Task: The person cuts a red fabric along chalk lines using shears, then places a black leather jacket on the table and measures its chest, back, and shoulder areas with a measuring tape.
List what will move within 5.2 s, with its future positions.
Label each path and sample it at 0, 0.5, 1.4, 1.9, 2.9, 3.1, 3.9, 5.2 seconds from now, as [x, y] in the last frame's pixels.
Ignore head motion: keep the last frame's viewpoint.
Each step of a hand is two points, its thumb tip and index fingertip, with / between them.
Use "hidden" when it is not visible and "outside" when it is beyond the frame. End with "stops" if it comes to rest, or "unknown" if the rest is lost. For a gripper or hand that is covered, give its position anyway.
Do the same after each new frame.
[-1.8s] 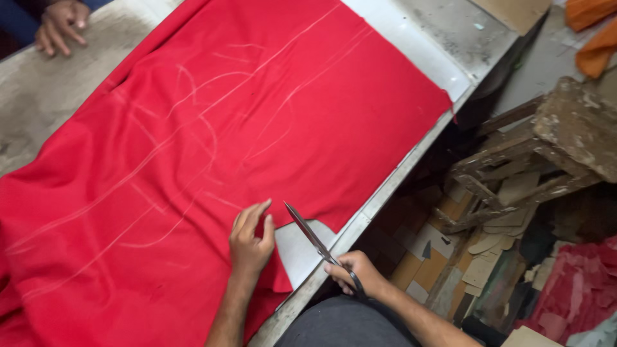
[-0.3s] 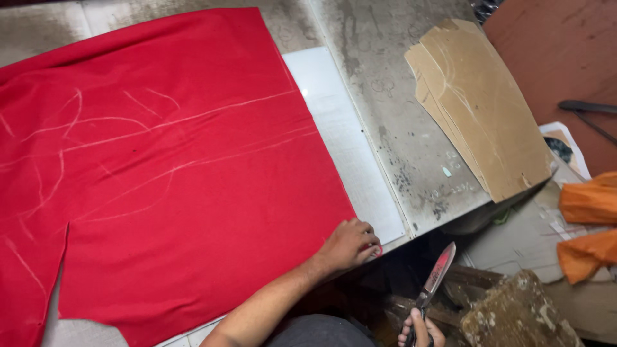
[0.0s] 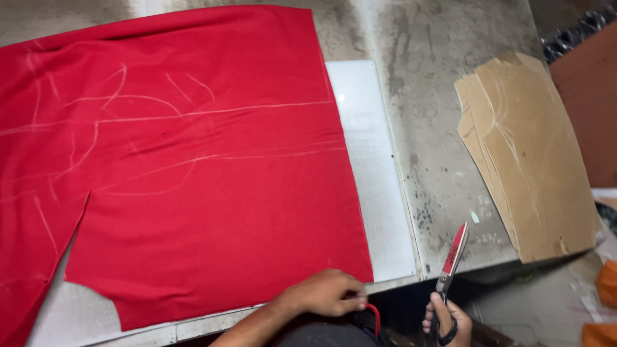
black-handled tailor's shears: [443, 283] [411, 182] [368, 148] [362, 150] [347, 146] [348, 146] [326, 148] [272, 155]
red fabric panel: [222, 236] [222, 236] [218, 244] [218, 246] [221, 247] [219, 249] [213, 243] [216, 245]
thin red fabric scrap: [374, 315] [248, 322] stops
left hand: [361, 309]/[362, 302] [338, 205]/[330, 194] [339, 179]/[337, 176] [339, 180]/[337, 177] [338, 177]/[335, 180] [337, 175]/[334, 179] [335, 176]/[334, 184] [337, 178]/[335, 187]
right hand: [435, 296]/[429, 308] [418, 202]/[434, 204] [383, 151]/[390, 153] [375, 155]/[385, 154] [354, 157]/[372, 149] [356, 158]/[374, 148] [334, 157]/[353, 148] [278, 161]/[301, 155]

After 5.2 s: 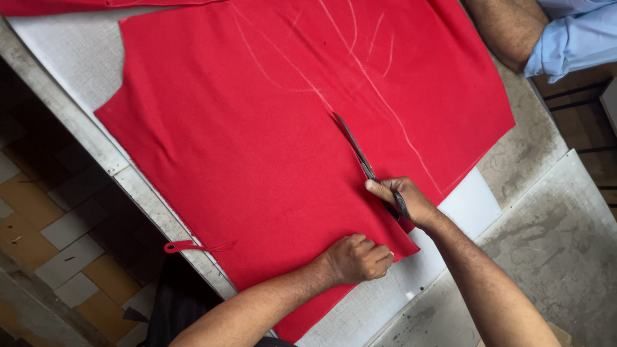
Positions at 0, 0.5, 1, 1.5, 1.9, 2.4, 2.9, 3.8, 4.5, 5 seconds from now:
black-handled tailor's shears: [370, 174] [357, 149] [359, 154] [367, 132] [376, 101] [372, 98] [376, 100] [357, 107] [355, 127] [338, 125]
red fabric panel: [251, 169] [256, 172] [255, 170] [261, 174] [266, 174] [271, 192] [276, 187] [278, 184] [273, 182] [280, 176]
left hand: [386, 257]/[375, 260] [383, 256]/[371, 262] [383, 254]/[370, 263] [383, 257]/[371, 265] [391, 273]/[380, 271] [399, 285]/[385, 286] [400, 283]/[386, 283] [401, 281]/[387, 282] [403, 280]/[393, 278] [391, 273]/[383, 269]
right hand: [368, 184]/[386, 204] [360, 158]/[375, 182] [353, 166]/[372, 182] [378, 140]/[384, 161] [390, 119]/[395, 120] [383, 121]/[403, 108] [389, 120]/[406, 107] [368, 132]/[392, 116] [367, 143]/[391, 145] [343, 141]/[357, 152]

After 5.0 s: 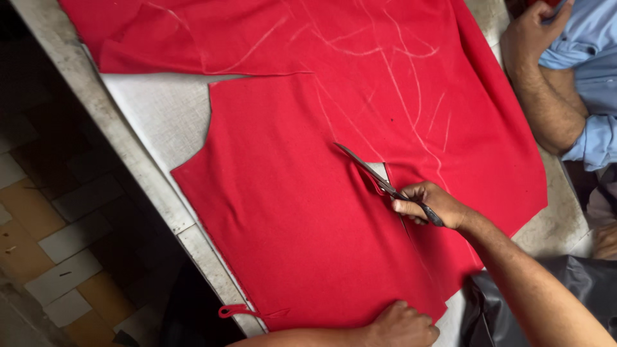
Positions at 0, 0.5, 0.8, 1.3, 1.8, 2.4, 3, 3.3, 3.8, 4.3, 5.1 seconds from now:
black-handled tailor's shears: [388, 187] [373, 187] [366, 188] [359, 187] [349, 169] [348, 165] [337, 155] [335, 152] [371, 300] outside [343, 216]
red fabric panel: [308, 217] [321, 237] [321, 243] [314, 246] [310, 245] [313, 242] [305, 241] [302, 246] [301, 227] [300, 210] [318, 258]
left hand: [427, 339]/[417, 332] [202, 178]/[179, 156] [224, 173]/[201, 172] [223, 176]/[196, 166] [223, 181]/[196, 171] [224, 185]/[196, 176] [222, 186]/[195, 181] [218, 188]/[190, 183] unknown
right hand: [393, 205]/[403, 215] [377, 205]/[393, 223] [368, 201]/[378, 225] [355, 198]/[367, 224] [349, 179]/[356, 210] [341, 174]/[355, 203] [331, 163]/[342, 190] [329, 161]/[338, 189] [362, 314]/[357, 334] outside [349, 236]/[341, 262]

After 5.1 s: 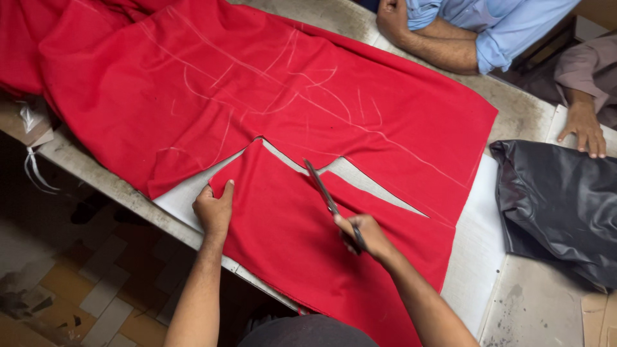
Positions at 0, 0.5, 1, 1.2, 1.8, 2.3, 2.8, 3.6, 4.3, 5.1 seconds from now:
black-handled tailor's shears: [333, 207] [292, 170] [434, 252] [526, 320] [537, 320] stops
red fabric panel: [333, 246] [323, 242] [329, 228] [343, 231] [369, 179] [433, 153] [346, 227] [342, 238] [392, 261] outside
left hand: [230, 182]/[225, 192] [232, 185]/[225, 198] [287, 169]/[280, 174] [308, 189]/[307, 192] [367, 100]/[400, 72] [328, 21]/outside [248, 200]/[242, 185] [246, 220]/[232, 210] [354, 259]/[337, 230] [410, 261]/[413, 244]
right hand: [340, 217]/[348, 239] [288, 175]/[308, 192] [422, 265]/[424, 282] [501, 323]/[505, 345] [404, 291]/[391, 277] [570, 238]/[584, 217] [443, 294]/[458, 280] [433, 311]/[450, 297] [433, 310]/[436, 302] outside

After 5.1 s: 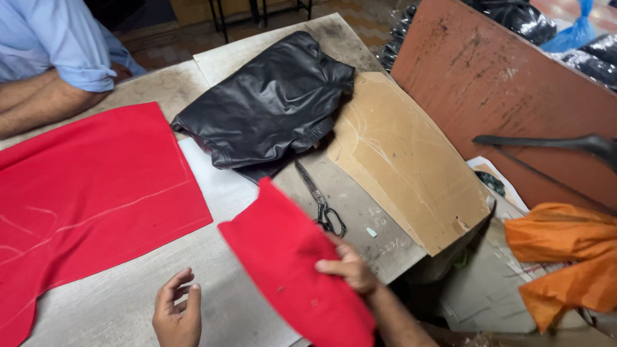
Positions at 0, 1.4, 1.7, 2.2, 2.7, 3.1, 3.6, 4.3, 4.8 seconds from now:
red fabric panel: [294, 270] hidden [343, 195] stops
black leather jacket: [265, 106] [196, 195] [87, 260] [67, 331] [68, 319] [52, 326] [56, 322] [54, 325] [62, 320]
left hand: [199, 284]/[189, 269] [96, 148]/[66, 127] outside outside [18, 334]/outside [101, 336]/[81, 308] outside outside outside
right hand: [321, 261]/[310, 230] [268, 151]/[252, 145] [238, 258]/[224, 249] [244, 335]/[236, 323] outside outside/[160, 346] outside/[148, 346] [120, 218]/[116, 210] [266, 174]/[276, 171]

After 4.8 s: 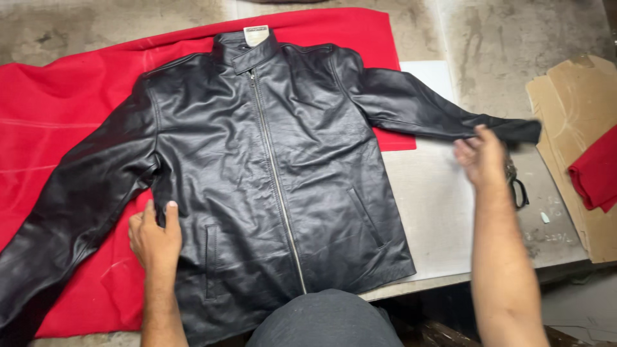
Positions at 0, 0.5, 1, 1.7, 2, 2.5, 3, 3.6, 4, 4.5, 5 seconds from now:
left hand: [174, 205]/[151, 201] [124, 147]/[123, 151] [142, 146]/[109, 136] [141, 153]/[127, 145] [154, 163]/[133, 151] [143, 153]/[139, 151] [156, 204]/[146, 197] [162, 265]/[159, 275] [193, 284]/[170, 277] [234, 283]/[227, 281] [228, 275]/[224, 273]
right hand: [479, 125]/[475, 125] [405, 90]/[404, 94] [378, 108]/[377, 110] [369, 107]/[370, 109] [365, 106]/[367, 107] [363, 102]/[363, 107] [383, 202]/[398, 179] [402, 249]/[416, 235] [401, 247]/[413, 233] [396, 247]/[393, 240] [394, 238]/[390, 231]

